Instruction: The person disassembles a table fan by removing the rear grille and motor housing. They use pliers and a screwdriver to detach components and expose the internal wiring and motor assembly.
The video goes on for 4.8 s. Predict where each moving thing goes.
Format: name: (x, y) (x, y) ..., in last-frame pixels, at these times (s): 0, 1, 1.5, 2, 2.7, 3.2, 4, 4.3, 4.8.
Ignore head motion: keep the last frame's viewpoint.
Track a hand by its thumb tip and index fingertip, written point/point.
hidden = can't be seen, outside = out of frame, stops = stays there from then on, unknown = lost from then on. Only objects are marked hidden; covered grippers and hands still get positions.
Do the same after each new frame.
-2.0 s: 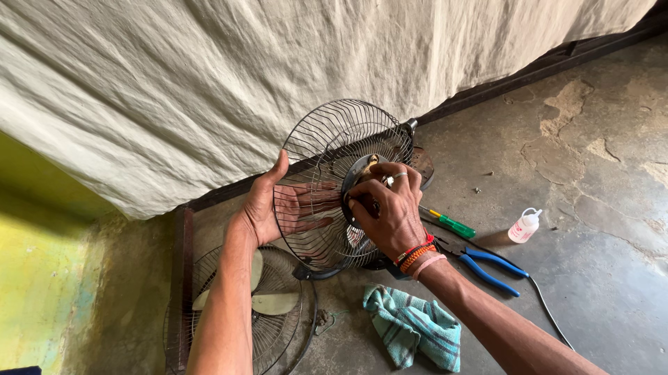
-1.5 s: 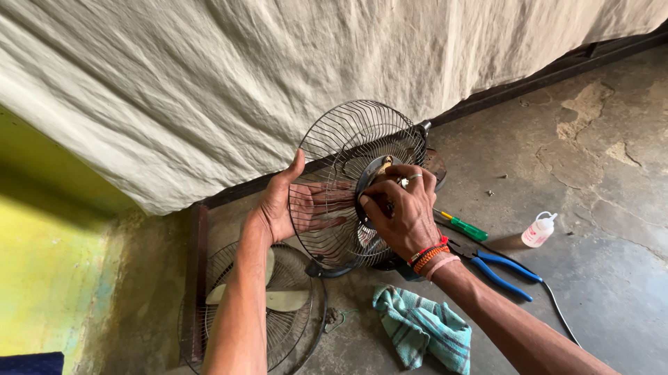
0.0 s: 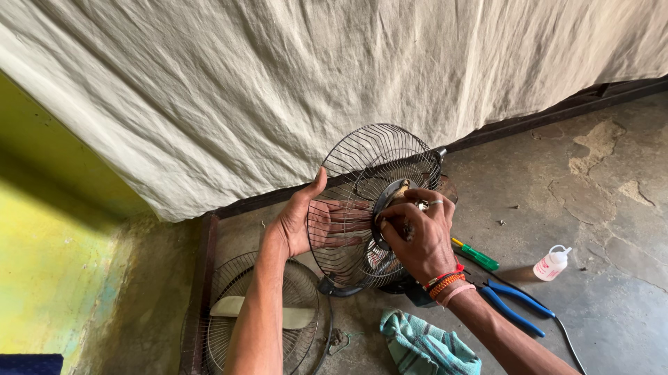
table fan body with wire grille and motor: (382, 206) (386, 212) (389, 209) (398, 210) (395, 218) stops
small metal screw: hidden hidden hidden hidden hidden (405, 330) (406, 322) (412, 321) (424, 304)
left hand: (317, 171)/(352, 211) (309, 173)/(358, 222) (375, 232)/(383, 224) (359, 212)/(359, 201) (410, 315)/(410, 306) (403, 325)/(400, 319) (401, 324)/(398, 317) (406, 317)/(403, 310) (416, 313)/(414, 310)
right hand: (384, 227)/(387, 215) (389, 233)/(394, 225) (393, 238)/(401, 230) (407, 243)/(409, 235) (424, 291)/(424, 284) (421, 340)/(413, 330) (415, 326)/(410, 316) (419, 324)/(417, 317) (430, 310)/(431, 306)

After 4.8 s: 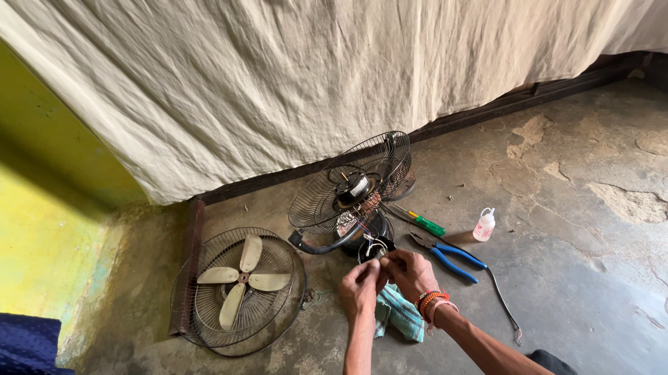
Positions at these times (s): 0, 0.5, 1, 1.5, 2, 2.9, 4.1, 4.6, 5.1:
small metal screw: (380, 258) (377, 256) (377, 257) (379, 253) (378, 252) (376, 257) (355, 271) hidden hidden
left hand: (374, 267)/(373, 265) (370, 260)/(372, 268) (376, 262)/(377, 260) (375, 262)/(373, 258) (376, 260)/(377, 262) (371, 262)/(375, 259) (355, 270)/(355, 265) (404, 263)/(403, 258) (474, 234)/(472, 229)
right hand: (383, 260)/(385, 259) (383, 257)/(385, 257) (383, 257)/(385, 257) (383, 251)/(387, 261) (383, 249)/(388, 261) (380, 255)/(384, 258) (362, 264)/(366, 264) (464, 244)/(469, 241) (519, 245)/(520, 237)

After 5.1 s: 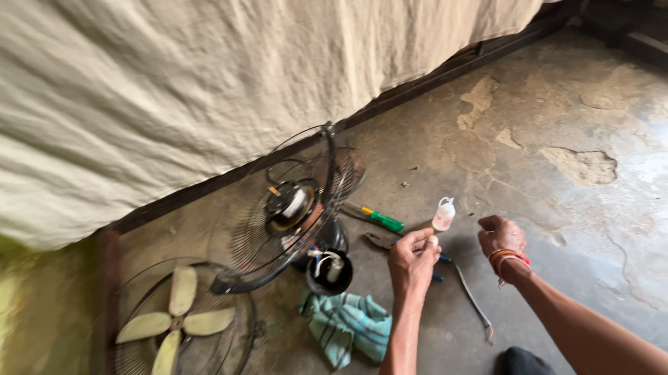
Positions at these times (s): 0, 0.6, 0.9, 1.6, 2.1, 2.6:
table fan body with wire grille and motor: (292, 206) (292, 206) (292, 206) (292, 206) (291, 200) (300, 194)
left hand: (434, 237)/(432, 230) (422, 233)/(421, 229) (412, 237)/(413, 232) (307, 263)/(301, 269) (287, 255)/(250, 242) (277, 221)/(251, 189)
right hand: (482, 231)/(482, 221) (474, 201)/(472, 196) (479, 222)/(485, 217) (378, 251)/(385, 247) (356, 235)/(360, 227) (324, 194)/(319, 189)

